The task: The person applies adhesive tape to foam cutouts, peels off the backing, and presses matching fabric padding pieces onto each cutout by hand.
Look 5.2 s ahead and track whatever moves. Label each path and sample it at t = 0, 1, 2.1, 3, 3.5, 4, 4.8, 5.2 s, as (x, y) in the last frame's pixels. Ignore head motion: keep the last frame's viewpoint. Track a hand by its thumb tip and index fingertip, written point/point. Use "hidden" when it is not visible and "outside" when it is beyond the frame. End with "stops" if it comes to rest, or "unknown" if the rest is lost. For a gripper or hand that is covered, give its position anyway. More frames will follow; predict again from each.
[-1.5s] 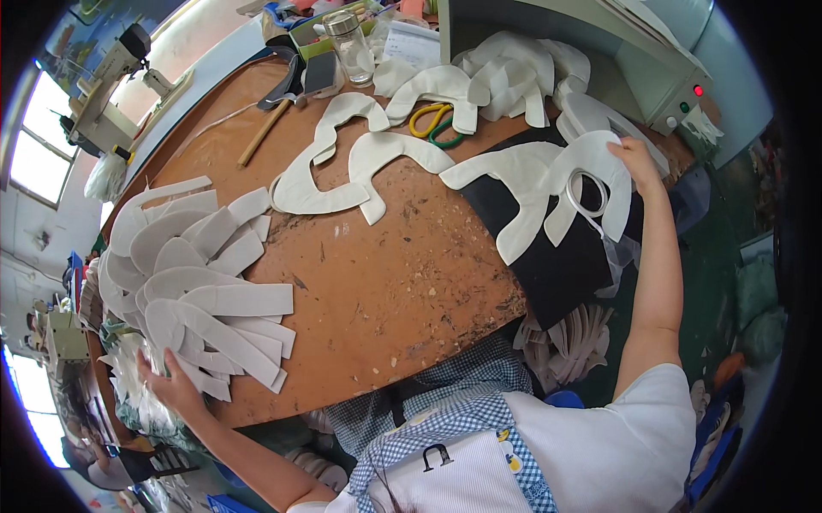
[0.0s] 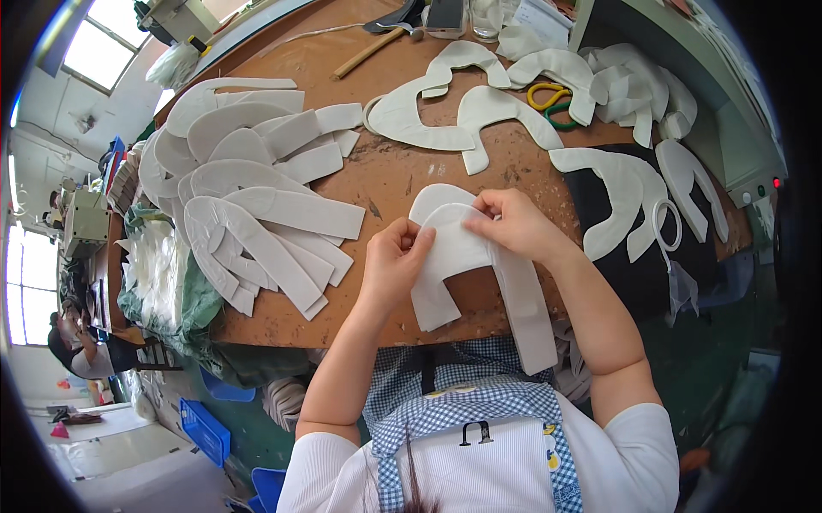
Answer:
white U-shaped foam cutout: (511, 267) (507, 263) (507, 263) (507, 263) (523, 301) (520, 313) (414, 273) (400, 236)
thin white fabric padding piece: (452, 237) (440, 220) (462, 210) (464, 212) (457, 220) (451, 218) (388, 225) (247, 250)
left hand: (434, 232)/(431, 243) (415, 253)/(396, 240) (474, 261)/(476, 209) (449, 226)/(437, 184) (493, 292)/(498, 258) (497, 281)/(500, 262) (336, 217)/(348, 214) (229, 267)/(235, 248)
right hand: (467, 225)/(471, 223) (450, 192)/(461, 191) (507, 229)/(518, 212) (499, 328)/(523, 269) (513, 280)/(526, 259) (512, 275)/(521, 244) (451, 267)/(438, 244) (433, 231)/(412, 239)

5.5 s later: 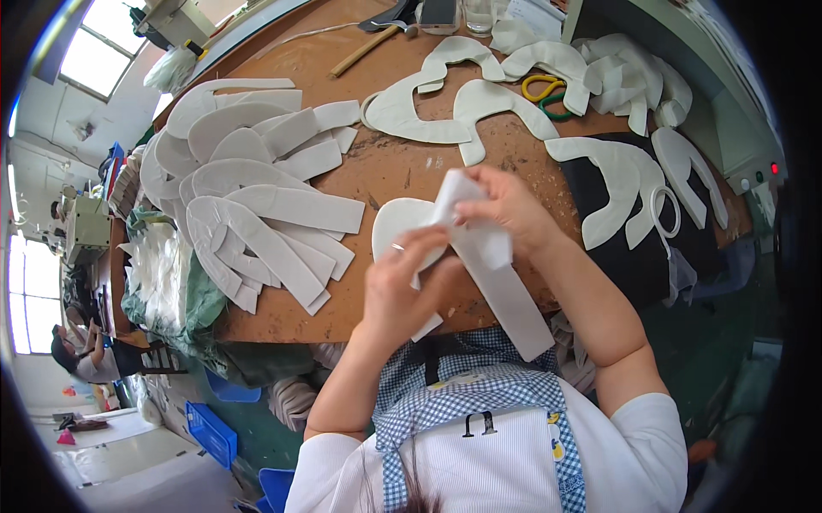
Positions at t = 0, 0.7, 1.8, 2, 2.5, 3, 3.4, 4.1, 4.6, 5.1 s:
white U-shaped foam cutout: (398, 221) (442, 231) (407, 407) (406, 414) (233, 302) (258, 288) (280, 223) (256, 232) stops
thin white fabric padding piece: (465, 218) (541, 138) (545, 145) (545, 145) (545, 145) (524, 125) (494, 171) (454, 209) stops
left hand: (457, 268)/(456, 254) (410, 247)/(405, 240) (355, 449)/(424, 356) (366, 468)/(422, 393) (206, 319)/(255, 274) (230, 296)/(275, 285) (285, 274)/(291, 206) (429, 221)/(422, 236) (425, 224)/(418, 236) (422, 268)/(420, 281)
right hand: (460, 208)/(450, 181) (492, 178)/(495, 161) (503, 285)/(476, 259) (506, 272)/(478, 246) (514, 206)/(510, 190) (555, 135)/(562, 131) (540, 189)/(538, 168) (468, 191)/(480, 196) (461, 200)/(477, 202) (460, 194)/(476, 196)

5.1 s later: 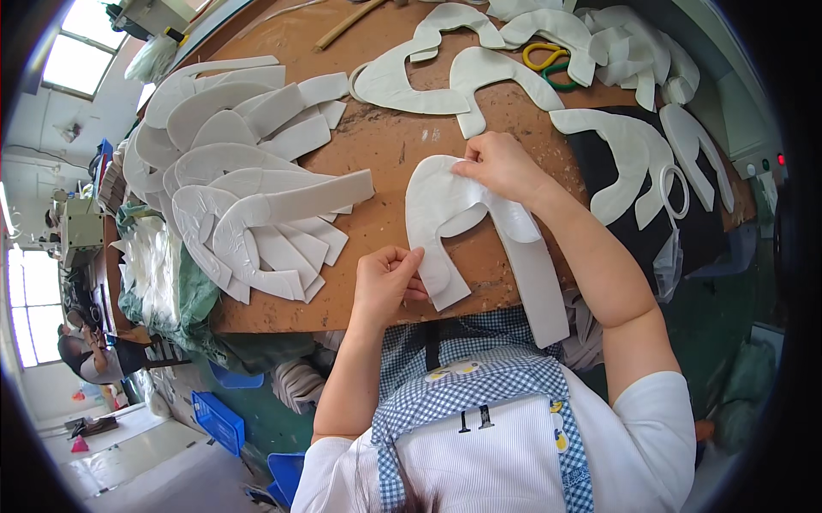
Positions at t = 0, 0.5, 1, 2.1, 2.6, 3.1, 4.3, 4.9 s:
white U-shaped foam cutout: (520, 250) (520, 250) (520, 250) (461, 198) (440, 197) (157, 217) (213, 194) (213, 194)
white U-shaped foam cutout: hidden hidden hidden hidden (485, 182) (462, 193) (452, 178) (452, 178)
thin white fabric padding piece: (447, 190) (451, 194) (473, 184) (458, 183) (438, 184) (144, 208) (200, 201) (200, 201)
white curved fabric padding piece: (383, 82) (383, 82) (383, 82) (383, 82) (383, 82) (383, 82) (310, 61) (407, 65)
white curved fabric padding piece: (485, 67) (485, 67) (485, 67) (485, 67) (485, 67) (485, 67) (483, 69) (457, 69)
left hand: (420, 250)/(419, 264) (431, 232)/(409, 206) (493, 245)/(478, 175) (434, 207)/(408, 174) (401, 205)/(389, 197) (124, 256)/(126, 249) (313, 76)/(304, 80) (445, 84)/(427, 71)
right hand: (457, 170)/(475, 171) (457, 170)/(474, 171) (523, 206)/(531, 189) (491, 215)/(504, 187) (488, 215)/(502, 197) (487, 267)/(481, 247) (527, 77)/(531, 63) (468, 147)/(466, 115)

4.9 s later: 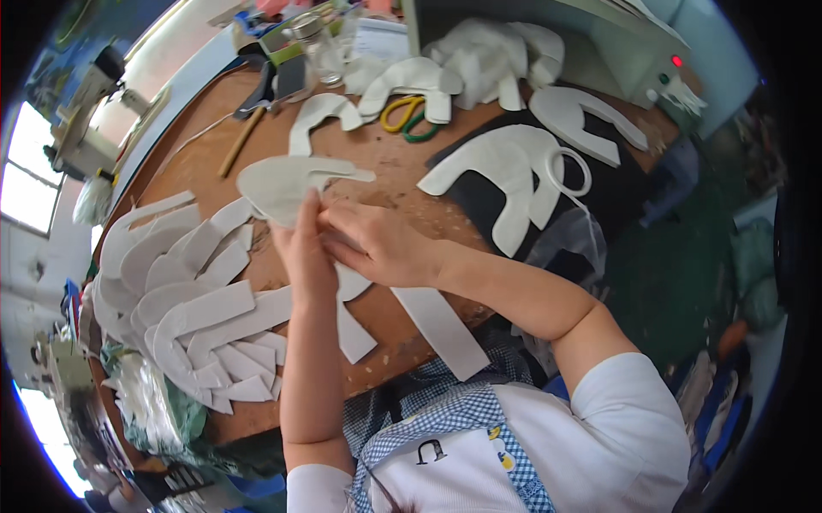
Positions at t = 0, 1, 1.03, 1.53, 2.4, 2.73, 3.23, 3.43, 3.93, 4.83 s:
white curved fabric padding piece: (315, 173) (322, 233) (320, 239) (303, 279) (273, 203) stops
white curved fabric padding piece: (498, 163) (431, 223) (416, 223) (386, 263) (447, 226) (395, 228) (362, 307) (377, 327) (379, 348) (353, 260)
left hand: (308, 192)/(296, 182) (386, 254)/(370, 218) (381, 254)/(367, 216) (343, 256)/(328, 237) (379, 253)/(342, 194) (391, 277)/(384, 259) (347, 296)/(355, 292) (362, 319)/(365, 319) (369, 348)/(371, 348) (332, 276)/(330, 290)
right hand: (338, 239)/(325, 215) (385, 271)/(383, 252) (380, 284)/(376, 263) (401, 287)/(404, 257) (460, 192)/(445, 189) (438, 198)/(404, 223) (346, 283)/(349, 276) (364, 299)/(380, 296) (431, 274)/(420, 237) (358, 239)/(369, 235)

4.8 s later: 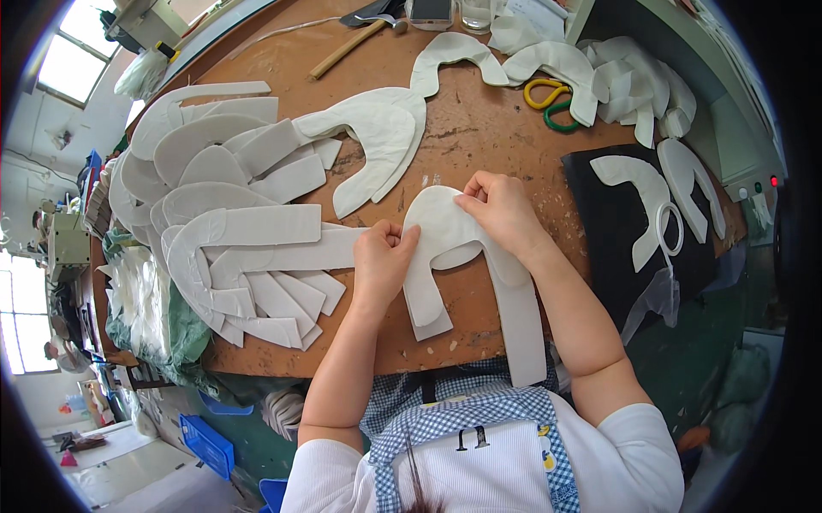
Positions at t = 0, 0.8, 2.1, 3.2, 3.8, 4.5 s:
white U-shaped foam cutout: (501, 272) (501, 272) (501, 272) (501, 272) (490, 307) (491, 329)
white curved fabric padding piece: (447, 221) (439, 218) (471, 221) (436, 227) (425, 225) (431, 229)
left hand: (414, 230)/(404, 243) (409, 270)/(398, 276) (469, 266)/(489, 225) (466, 276)/(426, 222) (476, 298)/(468, 275) (471, 291)/(469, 288)
right hand: (460, 200)/(471, 200) (455, 194)/(467, 193) (510, 253)/(526, 249) (519, 293)/(528, 263) (493, 284)/(498, 258) (486, 295)/(483, 277)

